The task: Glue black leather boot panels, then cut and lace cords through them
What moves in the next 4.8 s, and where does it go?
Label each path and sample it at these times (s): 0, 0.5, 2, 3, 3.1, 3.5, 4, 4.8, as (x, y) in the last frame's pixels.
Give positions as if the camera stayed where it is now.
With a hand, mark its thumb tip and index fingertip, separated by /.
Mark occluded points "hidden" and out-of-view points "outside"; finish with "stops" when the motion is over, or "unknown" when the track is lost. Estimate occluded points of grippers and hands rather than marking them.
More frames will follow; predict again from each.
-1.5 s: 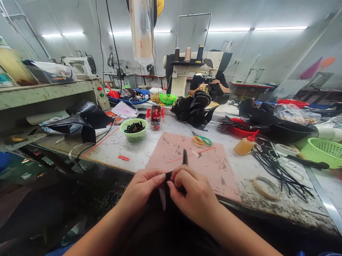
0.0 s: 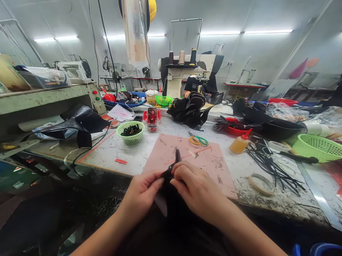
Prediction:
black leather boot panel: (174, 206) (175, 206) (176, 199) (176, 200) (176, 198) (179, 191) (180, 190) (182, 188)
left hand: (165, 180)/(175, 174) (169, 180)/(174, 176) (168, 181)/(172, 181) (171, 179)/(175, 179) (174, 179)/(170, 181) (176, 176)/(185, 174) (176, 174)/(181, 175) (176, 174)/(184, 166)
right hand: (175, 178)/(177, 185) (177, 175)/(177, 180) (180, 180)/(183, 180) (178, 175)/(178, 176) (179, 175)/(180, 173) (186, 170)/(187, 171) (185, 167)/(187, 168) (188, 162)/(190, 166)

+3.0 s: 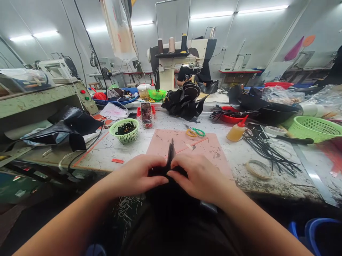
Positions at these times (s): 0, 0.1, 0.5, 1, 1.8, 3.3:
black leather boot panel: (170, 198) (170, 196) (173, 188) (173, 188) stops
left hand: (164, 177)/(168, 176) (167, 176)/(164, 179) (169, 173)/(179, 170) (169, 171)/(175, 172) (169, 172)/(177, 162) (173, 164)/(173, 165)
right hand: (171, 172)/(171, 173) (173, 172)/(173, 170) (179, 166)/(180, 166) (178, 163)/(180, 164) (180, 158)/(183, 162) (178, 157)/(182, 162)

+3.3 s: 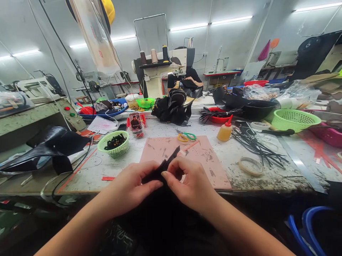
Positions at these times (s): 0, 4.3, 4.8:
black leather boot panel: (49, 147) outside (104, 144)
left hand: (162, 181)/(163, 181) (36, 142)/(35, 138) (106, 151)/(105, 145)

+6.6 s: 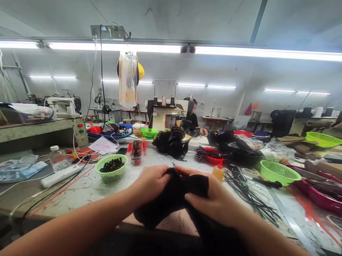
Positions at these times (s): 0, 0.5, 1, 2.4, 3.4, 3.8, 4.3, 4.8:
black leather boot panel: (187, 199) (183, 242) (179, 248) outside outside outside outside outside
left hand: (170, 175)/(174, 180) (169, 203)/(170, 214) (168, 206)/(169, 218) (156, 222)/(164, 217) (166, 226)/(163, 221) (166, 229)/(165, 221) (168, 220)/(163, 227) (166, 219)/(165, 228)
right hand: (188, 197)/(175, 183) (198, 235)/(183, 208) (194, 235)/(179, 209) (178, 225)/(165, 221) (168, 220)/(174, 223) (169, 219)/(174, 223) (168, 219)/(172, 224) (175, 219)/(178, 217)

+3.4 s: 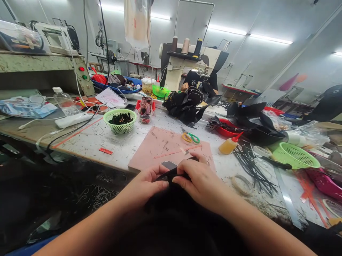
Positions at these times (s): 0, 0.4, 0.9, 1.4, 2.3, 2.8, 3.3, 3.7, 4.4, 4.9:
black leather boot panel: (171, 210) (172, 210) (172, 210) (178, 209) (184, 218) (179, 222) (191, 211) (192, 215) (181, 221) (189, 222)
left hand: (175, 184)/(171, 177) (175, 186)/(173, 177) (178, 178)/(171, 182) (176, 177)/(172, 183) (177, 191)/(182, 190) (179, 195)/(180, 195) (177, 194)/(176, 190) (176, 194)/(176, 187) (174, 193)/(181, 191) (179, 194)/(179, 189)
right hand: (176, 176)/(182, 180) (177, 176)/(183, 180) (176, 176)/(180, 181) (184, 178)/(188, 177) (187, 186)/(189, 189) (183, 188)/(183, 189) (187, 171)/(183, 173) (184, 188)/(186, 181) (183, 198)/(185, 195) (183, 188)/(184, 192)

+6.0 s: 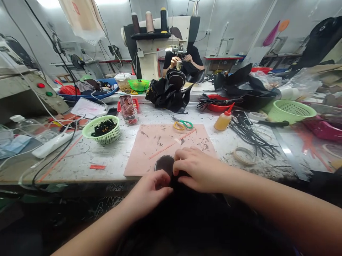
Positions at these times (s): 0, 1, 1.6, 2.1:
black leather boot panel: (190, 215) (190, 210) (187, 206) (177, 203)
left hand: (172, 190)/(169, 188) (174, 184)/(172, 185) (172, 183)/(171, 184) (168, 183)/(161, 187)
right hand: (182, 179)/(177, 179) (181, 178)/(174, 163) (172, 171)/(176, 172) (170, 177)/(172, 178)

